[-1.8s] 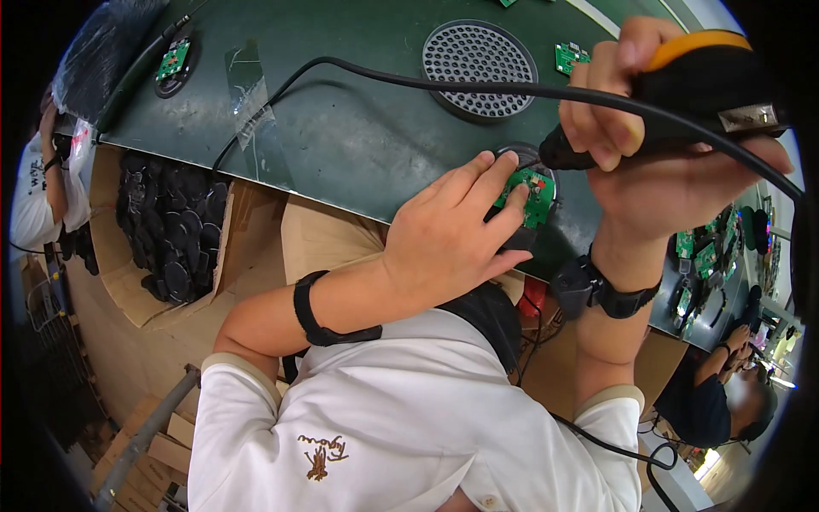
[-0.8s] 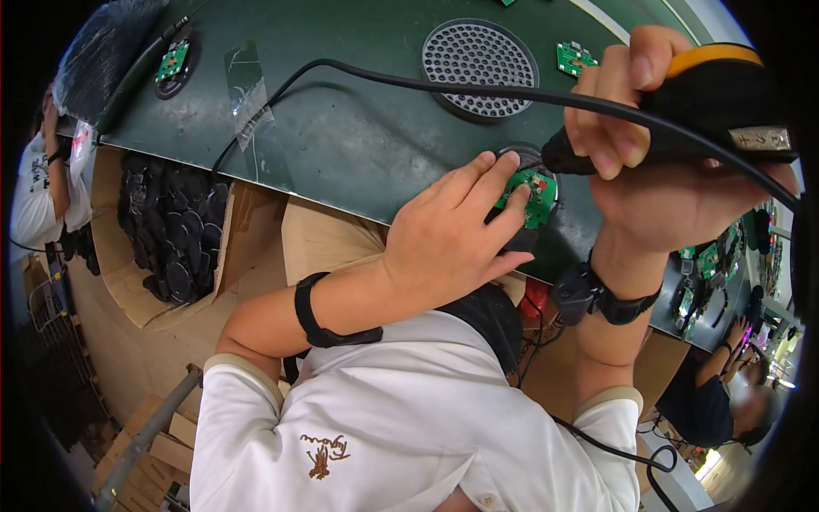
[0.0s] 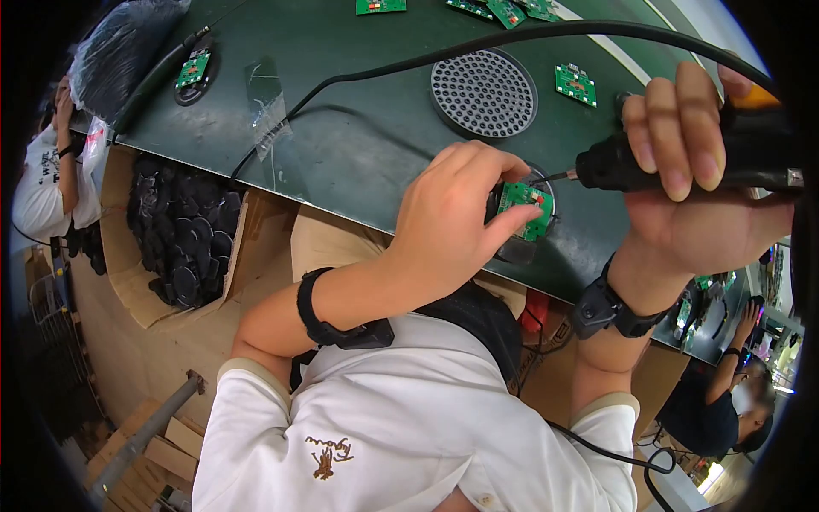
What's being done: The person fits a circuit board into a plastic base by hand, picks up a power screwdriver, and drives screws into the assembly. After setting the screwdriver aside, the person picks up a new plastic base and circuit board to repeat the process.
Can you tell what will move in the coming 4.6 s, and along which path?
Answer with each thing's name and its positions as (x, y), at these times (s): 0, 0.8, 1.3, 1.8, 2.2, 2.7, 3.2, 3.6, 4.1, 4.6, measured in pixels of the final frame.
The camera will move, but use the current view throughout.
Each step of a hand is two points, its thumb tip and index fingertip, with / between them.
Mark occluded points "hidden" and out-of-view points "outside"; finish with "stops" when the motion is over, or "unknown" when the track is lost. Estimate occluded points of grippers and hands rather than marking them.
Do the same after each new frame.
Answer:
black and orange power screwdriver: (697, 154) (701, 165) (701, 153) (740, 155) (747, 148) (741, 143) (749, 153) (743, 151) (746, 148) (743, 128)
left hand: (523, 211)/(519, 174) (519, 187)/(523, 176) (524, 201)/(521, 190) (449, 182)/(451, 161) (219, 112)/(218, 99) (160, 46)/(162, 45) (170, 11)/(177, 13) outside/(201, 9) (207, 17)/(206, 13) (425, 115)/(436, 88)

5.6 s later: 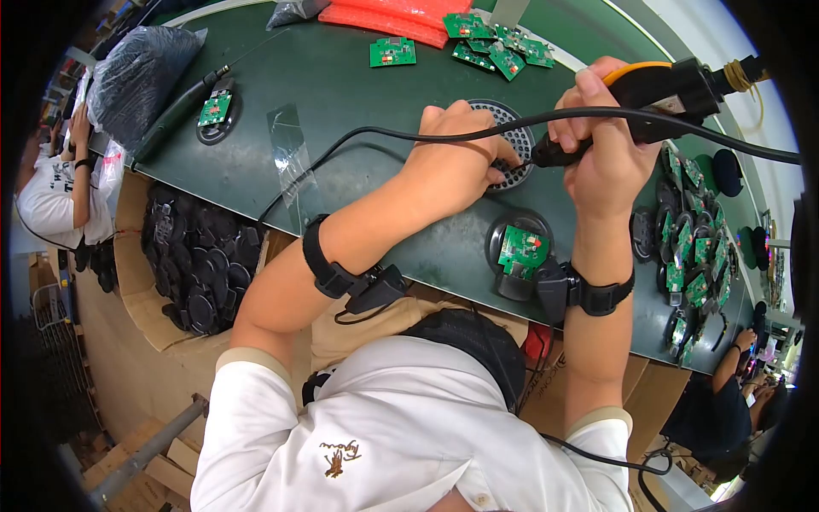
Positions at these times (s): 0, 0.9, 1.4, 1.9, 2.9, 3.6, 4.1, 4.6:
black and orange power screwdriver: (640, 109) (663, 120) (697, 165) (691, 190) (665, 175) (666, 173) (660, 171) (655, 171)
left hand: (494, 179)/(511, 162) (505, 180)/(509, 162) (524, 210)/(522, 196) (518, 275)/(526, 228) (516, 304)/(525, 249) stops
right hand: (579, 73)/(581, 66) (626, 88)/(612, 63) (700, 156)/(678, 106) (693, 188)/(673, 141) (629, 185)/(615, 148) (620, 172)/(609, 141) (589, 187)/(594, 148) (574, 195)/(587, 163)

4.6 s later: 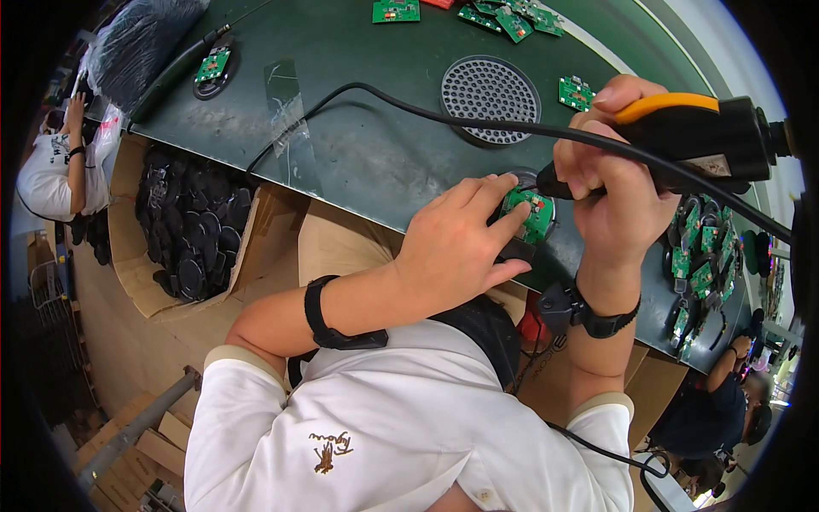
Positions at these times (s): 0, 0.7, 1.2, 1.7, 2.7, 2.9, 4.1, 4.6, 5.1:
black and orange power screwdriver: (665, 147) (663, 152) (734, 93) hidden hidden hidden hidden hidden hidden
black base with circuit board fitted: (526, 214) (527, 213) (528, 216) (593, 204) (660, 107) (654, 103) stops
green circuit board: (576, 95) (576, 95) (576, 95) (576, 95) (576, 95) (576, 95) (581, 111) (583, 122) (585, 125)
left hand: (512, 267)/(528, 209) (511, 267)/(527, 210) (505, 263)/(536, 179) (586, 249)/(623, 171) (661, 142)/(660, 96) (656, 189)/(674, 165) (499, 144)/(503, 54) (493, 146)/(496, 61) (506, 178)/(523, 131)
right hand: (585, 131)/(597, 95) (584, 142)/(598, 96) (714, 82)/(721, 49) (678, 114)/(701, 81) (623, 232)/(627, 224) (617, 229)/(623, 225) (577, 126)/(598, 91) (575, 140)/(583, 111) (577, 139)/(582, 107)

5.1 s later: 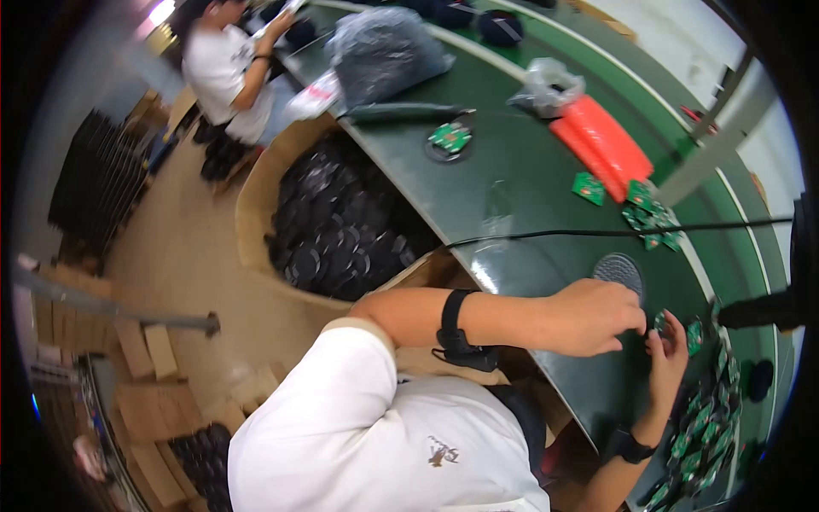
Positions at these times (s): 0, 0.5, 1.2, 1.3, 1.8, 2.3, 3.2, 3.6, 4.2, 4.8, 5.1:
green circuit board: (662, 325) (663, 336) (578, 367) (578, 346) (621, 371) (631, 388) (645, 381) (615, 388) (612, 383) (602, 374) (598, 375)
round black plastic base: hidden hidden (426, 266) (505, 324) (580, 339) (591, 361) (594, 374) (589, 368) stops
left hand: (610, 346)/(632, 324) (385, 212)/(374, 200) (419, 261)/(422, 225) (489, 316)/(510, 279) (583, 330)/(599, 305) (602, 352)/(621, 336) (584, 372)/(607, 363) (588, 367)/(613, 353) (598, 383)/(629, 358) (588, 368)/(610, 353) (585, 369)/(602, 355)
right hand: (653, 334)/(665, 312) (670, 333)/(669, 320) (607, 350)/(583, 360) (597, 343)/(581, 343) (637, 370)/(622, 365) (647, 389)/(636, 378) (654, 387)/(648, 373) (629, 389)/(621, 380) (624, 385)/(623, 371) (611, 381)/(616, 369) (603, 384)/(615, 369)

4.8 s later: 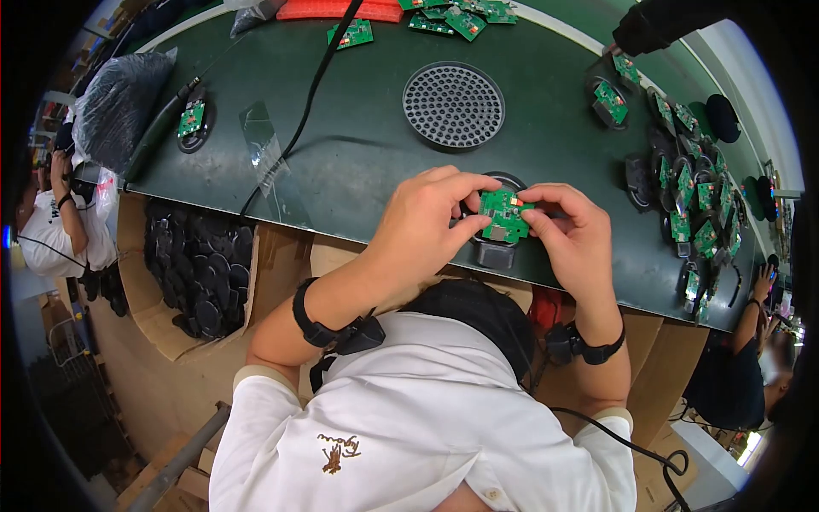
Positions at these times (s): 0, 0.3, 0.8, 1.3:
left hand: (479, 220)/(494, 185) (477, 223)/(487, 193) (470, 238)/(477, 193) (470, 236)/(479, 192)
right hand: (528, 214)/(523, 195) (519, 225)/(518, 198) (510, 217)/(513, 197) (509, 217)/(515, 200)

